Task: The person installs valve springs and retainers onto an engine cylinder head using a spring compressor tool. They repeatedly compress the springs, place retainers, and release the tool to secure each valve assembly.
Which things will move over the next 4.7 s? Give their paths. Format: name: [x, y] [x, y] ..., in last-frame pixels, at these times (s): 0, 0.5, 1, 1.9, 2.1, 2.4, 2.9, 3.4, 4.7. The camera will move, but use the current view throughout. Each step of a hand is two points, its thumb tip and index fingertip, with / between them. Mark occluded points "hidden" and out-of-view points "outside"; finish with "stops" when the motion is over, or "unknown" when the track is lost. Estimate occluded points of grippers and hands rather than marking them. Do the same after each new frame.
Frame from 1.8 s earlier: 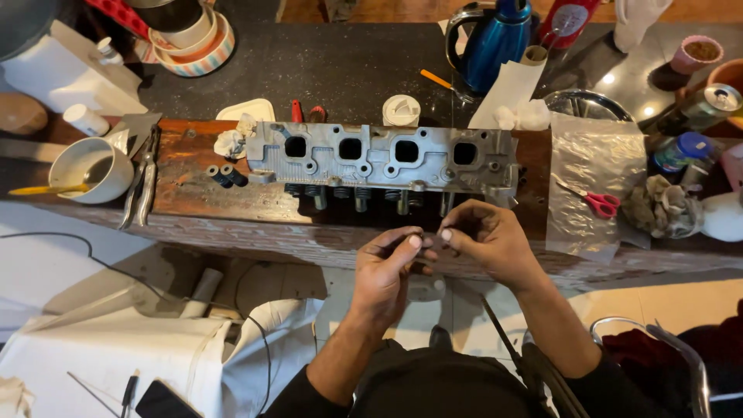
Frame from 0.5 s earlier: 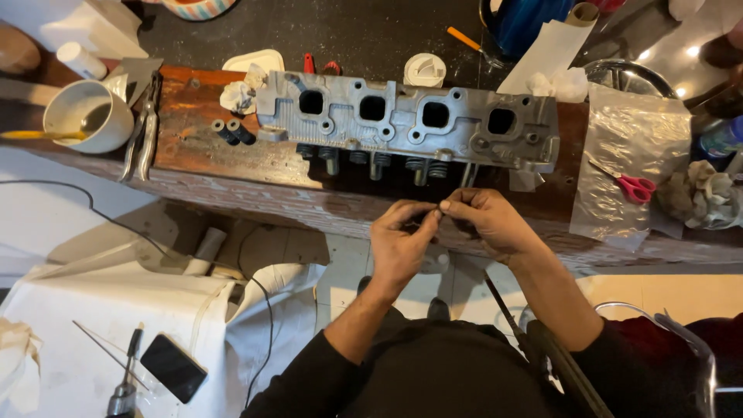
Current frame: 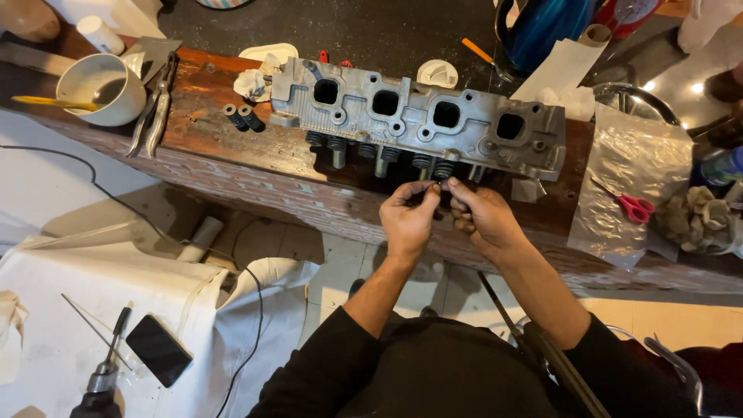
small clear plastic piece: [441, 186] [442, 181] [444, 180] [448, 207] [447, 208] [446, 209] [444, 211] [442, 213] [440, 182]
left hand: [439, 191]/[435, 188] [438, 184]/[436, 182] [440, 183]/[435, 185] [444, 214]/[440, 210] [455, 225]/[456, 225] [452, 237]/[455, 234] [439, 228]/[441, 222] [442, 214]/[439, 212] [435, 183]/[435, 188]
right hand: [447, 176]/[463, 199] [444, 173]/[459, 193] [446, 174]/[462, 191] [450, 193]/[457, 201] [454, 205]/[456, 209] [462, 216]/[457, 220] [445, 223]/[447, 229] [446, 212]/[442, 211] [446, 169]/[446, 184]

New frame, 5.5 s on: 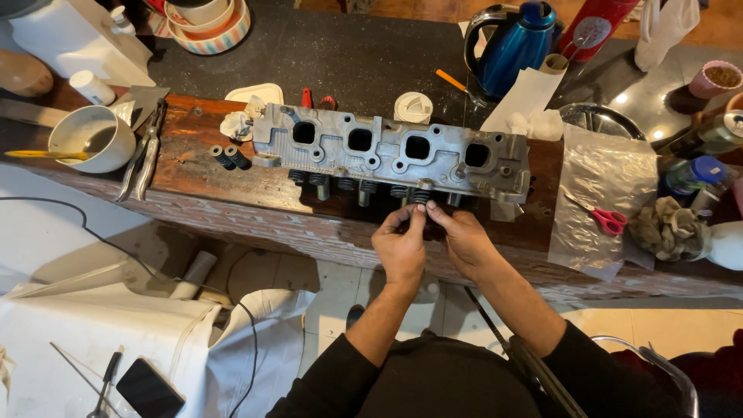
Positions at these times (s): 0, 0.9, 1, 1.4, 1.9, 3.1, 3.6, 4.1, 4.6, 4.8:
aluminium engine cylinder head: [390, 152] [390, 152] [390, 152] [390, 152] [384, 156] [383, 156] [385, 157] [388, 156] [413, 157] [413, 157]
small clear plastic piece: [423, 206] [421, 204] [420, 204] [411, 205] [413, 207] [415, 205] [417, 206] [421, 207] [462, 216] [477, 220]
left hand: [421, 204]/[418, 208] [418, 205]/[411, 210] [417, 206]/[408, 208] [411, 208]/[405, 208] [415, 209]/[411, 210] [415, 207]/[412, 208] [421, 209]/[414, 208] [425, 209]/[418, 211] [454, 250]/[453, 242] [513, 265]/[520, 244]
right hand: [416, 195]/[429, 209] [418, 196]/[433, 209] [417, 195]/[443, 210] [413, 223]/[427, 165] [418, 202]/[420, 124] [396, 175]/[421, 129] [399, 176]/[423, 126] [403, 175]/[426, 127] [586, 77]/[585, 68] [693, 124]/[655, 130]

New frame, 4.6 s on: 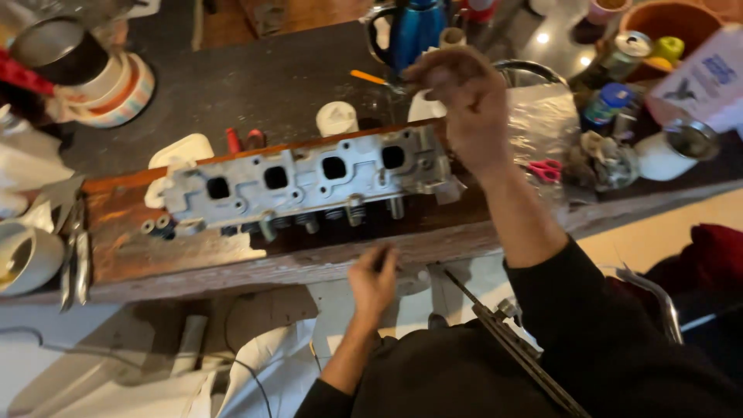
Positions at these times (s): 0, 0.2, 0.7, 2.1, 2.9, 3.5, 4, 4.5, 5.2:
C-shaped valve spring compressor: [520, 354] [520, 354] [520, 354] outside outside outside outside [154, 253] [299, 183]
small clear plastic piece: [391, 221] [408, 219] [445, 214] [257, 386] outside [359, 304] [396, 277] [387, 244] [367, 244]
left hand: [394, 255]/[393, 246] [454, 251]/[454, 229] [434, 225]/[437, 215] outside outside outside unknown
right hand: [432, 74]/[426, 66] [551, 84]/[524, 96] [486, 206]/[488, 195] [271, 374]/[263, 369] outside [381, 304]/[369, 292] [411, 286]/[410, 276] [401, 252]/[403, 244] [383, 249]/[384, 238]

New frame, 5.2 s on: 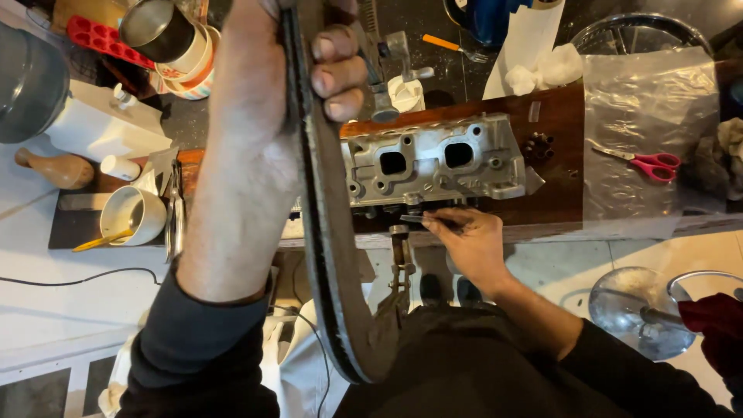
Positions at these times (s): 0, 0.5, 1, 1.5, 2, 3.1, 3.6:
C-shaped valve spring compressor: [323, 174] [343, 164] [354, 163] [350, 162] [355, 162] [358, 154] [360, 145]
left hand: outside/[336, 5] outside/[360, 19] outside/[370, 15] outside/[361, 15] outside/[362, 16] outside/[367, 13] outside/[377, 15]
right hand: [429, 224]/[431, 213] [427, 223]/[434, 215] [431, 224]/[436, 214] [430, 226]/[436, 217] [428, 231]/[438, 219] [454, 266]/[453, 236] [448, 82]/[450, 67]

